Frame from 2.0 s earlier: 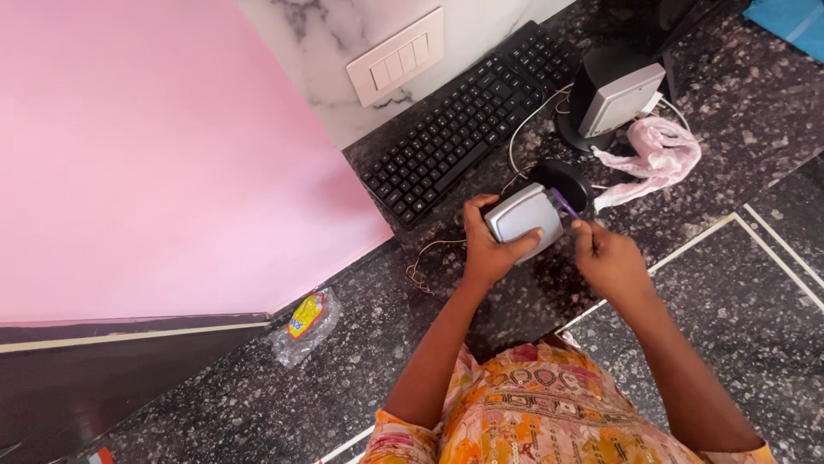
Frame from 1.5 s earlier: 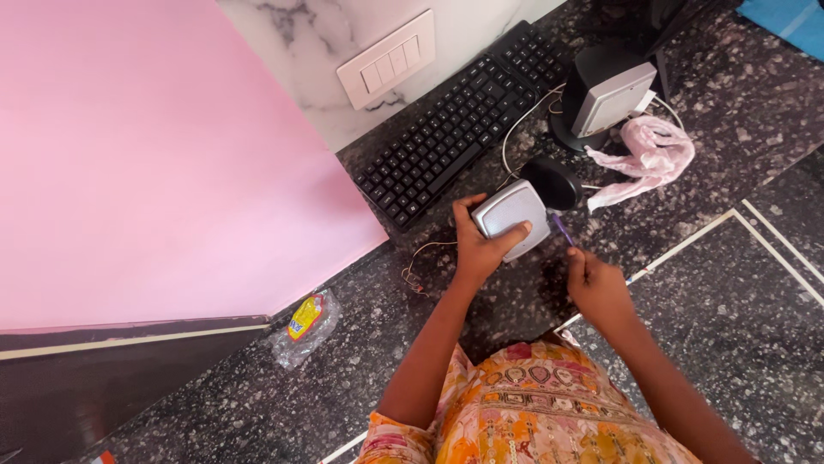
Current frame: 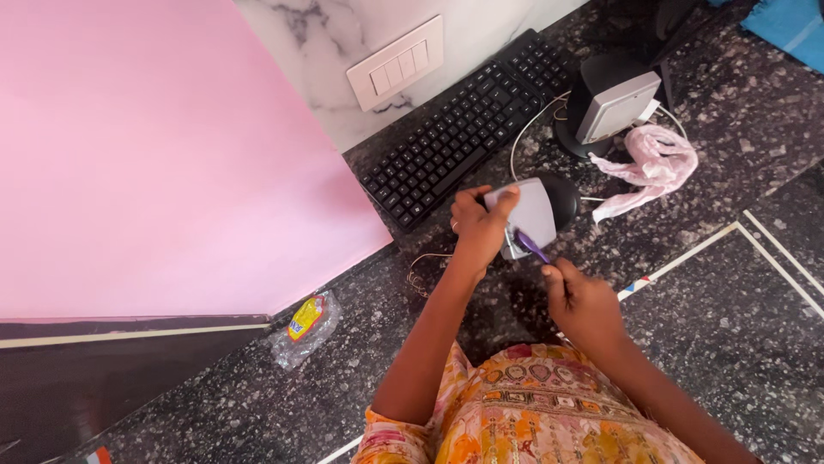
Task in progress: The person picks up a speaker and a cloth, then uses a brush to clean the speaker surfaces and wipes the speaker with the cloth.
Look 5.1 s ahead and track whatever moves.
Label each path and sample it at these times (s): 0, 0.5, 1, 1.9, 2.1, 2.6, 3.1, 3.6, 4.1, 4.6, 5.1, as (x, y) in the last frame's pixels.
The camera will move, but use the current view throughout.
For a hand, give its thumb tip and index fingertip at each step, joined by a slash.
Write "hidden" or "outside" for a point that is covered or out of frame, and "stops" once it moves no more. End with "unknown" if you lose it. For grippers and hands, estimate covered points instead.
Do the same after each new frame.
purple toothbrush: (541, 255) (557, 217) (552, 218) (560, 256) (557, 245) (551, 219) (559, 249) (573, 255) (558, 260) (552, 250) (548, 224)
left hand: (514, 192)/(485, 194) (550, 280)/(522, 189) (536, 254)/(520, 180) (530, 248)/(515, 171) (529, 254)/(520, 176) (531, 259)/(518, 183) (535, 247)/(513, 172) (526, 257)/(511, 175) (527, 254)/(510, 174) (528, 251)/(508, 173) (530, 257)/(511, 181)
right hand: (547, 269)/(552, 270) (560, 233)/(561, 237) (556, 238)/(558, 244) (560, 274)/(561, 285) (559, 261)/(559, 270) (554, 230)/(559, 243) (561, 265)/(565, 271) (583, 275)/(570, 268) (564, 283)/(546, 292) (555, 267)/(547, 280) (556, 245)/(551, 252)

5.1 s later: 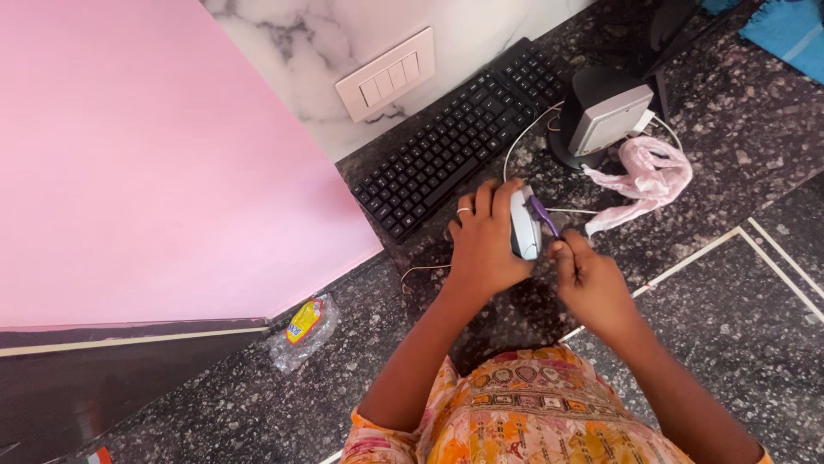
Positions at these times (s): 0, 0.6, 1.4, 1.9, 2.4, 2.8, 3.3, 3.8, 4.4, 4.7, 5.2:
silver and black speaker: (521, 223) (514, 238) (513, 241) (513, 244) (512, 244) (511, 243) (514, 243) (514, 243) (503, 238) (507, 231) (510, 224)
purple toothbrush: (551, 226) (582, 215) (557, 212) (548, 215) (548, 211) (556, 206) (556, 205) (547, 209) (556, 209) (550, 212) (551, 239)
left hand: (532, 258)/(514, 182) (499, 282)/(514, 206) (502, 280)/(515, 209) (495, 282)/(517, 210) (496, 280)/(516, 211) (496, 282)/(517, 211) (496, 282)/(519, 211) (498, 281)/(518, 208) (487, 281)/(497, 202) (504, 274)/(493, 195) (510, 266)/(489, 190)
right hand: (558, 247)/(554, 254) (589, 224)/(578, 212) (567, 211)/(558, 205) (560, 212)/(550, 207) (559, 207)/(550, 206) (564, 205)/(556, 205) (563, 205)/(556, 205) (558, 207)/(552, 205) (566, 211)/(562, 212) (557, 226)/(559, 232) (557, 254)/(557, 257)

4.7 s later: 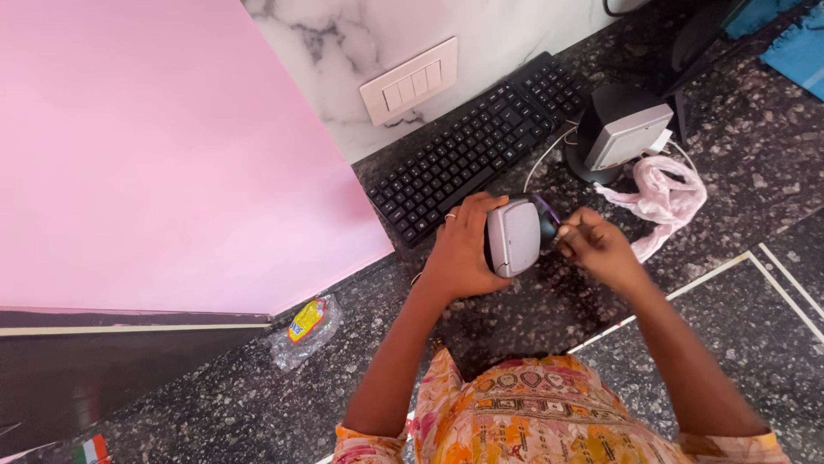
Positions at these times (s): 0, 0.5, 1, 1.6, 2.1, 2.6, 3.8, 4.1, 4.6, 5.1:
silver and black speaker: (514, 236) (517, 230) (513, 214) (518, 216) (521, 217) (521, 217) (524, 220) (515, 220) (517, 223) (509, 226)
purple toothbrush: (555, 219) (555, 246) (568, 250) (584, 256) (572, 251) (564, 260) (550, 267) (548, 252) (553, 254) (546, 230)
left hand: (508, 279)/(502, 200) (516, 272)/(499, 194) (519, 257)/(489, 182) (522, 258)/(492, 179) (529, 255)/(494, 181) (529, 254)/(494, 181) (527, 263)/(502, 188) (517, 262)/(491, 188) (518, 264)/(494, 188) (510, 268)/(480, 194)
right hand: (561, 234)/(563, 239) (561, 261)/(561, 264) (549, 295)/(550, 298) (589, 279)/(590, 277) (577, 265)/(580, 269) (568, 277)/(572, 285) (559, 280)/(566, 280) (558, 270)/(562, 274) (559, 267)/(563, 273) (550, 241)/(558, 247)

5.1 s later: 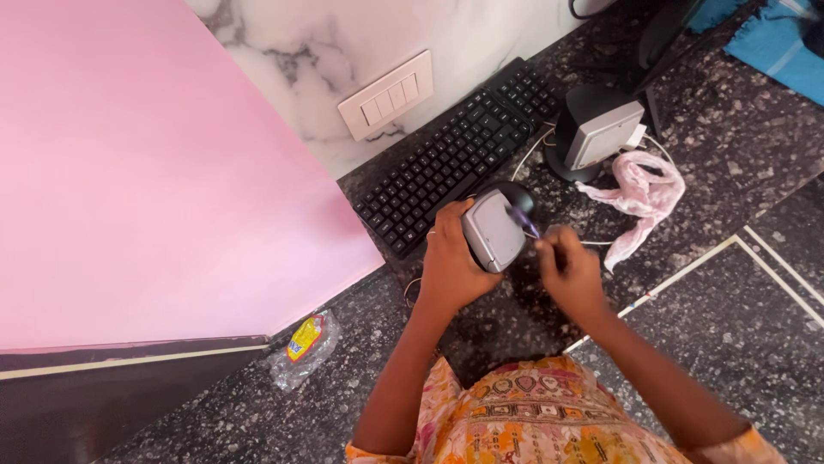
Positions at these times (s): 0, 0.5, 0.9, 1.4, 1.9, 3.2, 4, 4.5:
silver and black speaker: (496, 228) (491, 235) (483, 233) (452, 216) (475, 226) (482, 226) stops
purple toothbrush: (533, 231) (528, 217) (532, 235) (536, 254) (528, 254) (539, 261) (550, 261) (560, 304)
left hand: (500, 269)/(466, 200) (487, 277)/(465, 205) (479, 274)/(448, 207) (451, 235)/(412, 216) (450, 229)/(442, 230) (453, 243)/(468, 214) (438, 225)/(498, 219) (441, 231)/(471, 219)
right hand: (538, 241)/(546, 246) (534, 228)/(542, 231) (517, 242)/(523, 233) (538, 273)/(546, 265) (533, 270)/(539, 271) (540, 283)/(547, 282) (546, 274)/(553, 275) (548, 264)/(539, 272)

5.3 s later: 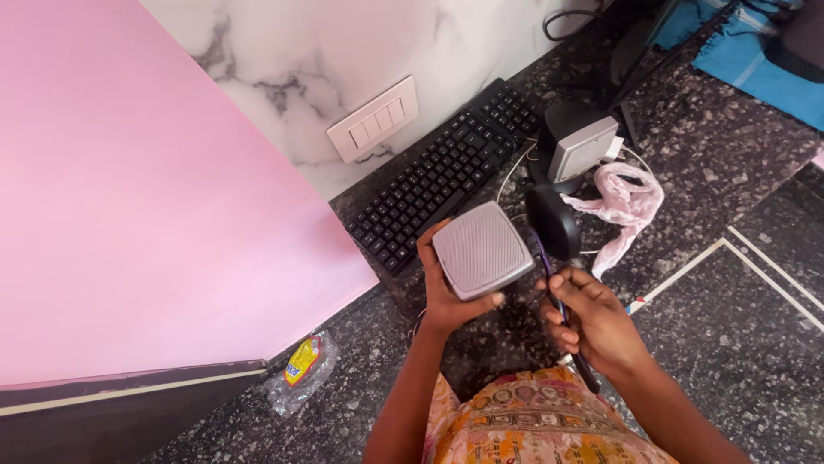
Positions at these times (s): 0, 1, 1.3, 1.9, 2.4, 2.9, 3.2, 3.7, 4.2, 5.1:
silver and black speaker: (494, 245) (462, 237) (495, 255) (489, 261) (493, 258) (499, 258) (505, 272) (516, 262) (505, 273) (523, 260)
purple toothbrush: (563, 311) (662, 206) (692, 174) (716, 165) (750, 194) stops
pale pink cloth: (624, 204) (624, 204) (649, 177) (649, 207) (631, 196) (600, 220) (515, 236) (525, 275) (511, 238) (544, 236)
left hand: (498, 292)/(448, 223) (481, 262)/(418, 225) (509, 288)/(462, 222) (499, 304)/(468, 222) (499, 302)/(480, 219) (508, 303)/(492, 218) (527, 305)/(500, 234) (516, 285)/(500, 227) (530, 311)/(495, 231) (545, 294)/(489, 225)
right hand: (557, 280)/(544, 289) (659, 215)/(675, 218) (686, 179)/(692, 187) (724, 171)/(716, 184) (616, 219)/(635, 185) (611, 205)/(616, 188) (501, 247)/(502, 233) (505, 284)/(517, 278) (499, 239)/(512, 225) (492, 203)/(503, 208)

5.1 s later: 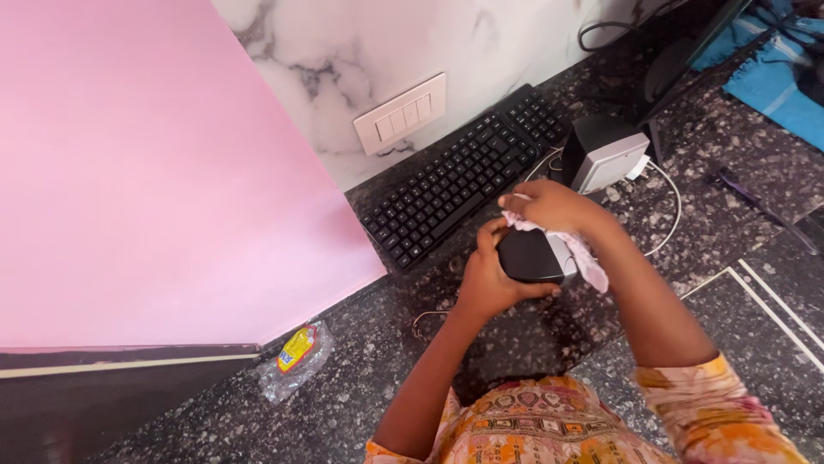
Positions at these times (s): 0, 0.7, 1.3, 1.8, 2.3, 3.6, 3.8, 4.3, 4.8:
silver and black speaker: (534, 255) (528, 247) (537, 274) (511, 277) (504, 287) (514, 273) (510, 277) (515, 271) (512, 271)
pale pink cloth: (552, 233) (551, 262) (564, 250) (537, 296) (495, 260) (540, 237) (531, 236) (564, 233) (554, 221)
left hand: (556, 291)/(502, 219) (546, 287)/(510, 224) (539, 317)/(528, 241) (510, 332)/(484, 231) (503, 320)/(472, 248) (504, 313)/(490, 241) (505, 316)/(489, 245) (510, 312)/(491, 236) (518, 278)/(462, 251)
right hand: (505, 197)/(514, 203) (558, 248)/(557, 251) (523, 224)/(521, 225) (529, 285)/(535, 270) (471, 246)/(486, 221) (534, 230)/(531, 211) (535, 257)/(520, 236) (539, 282)/(540, 237) (539, 286)/(529, 236)

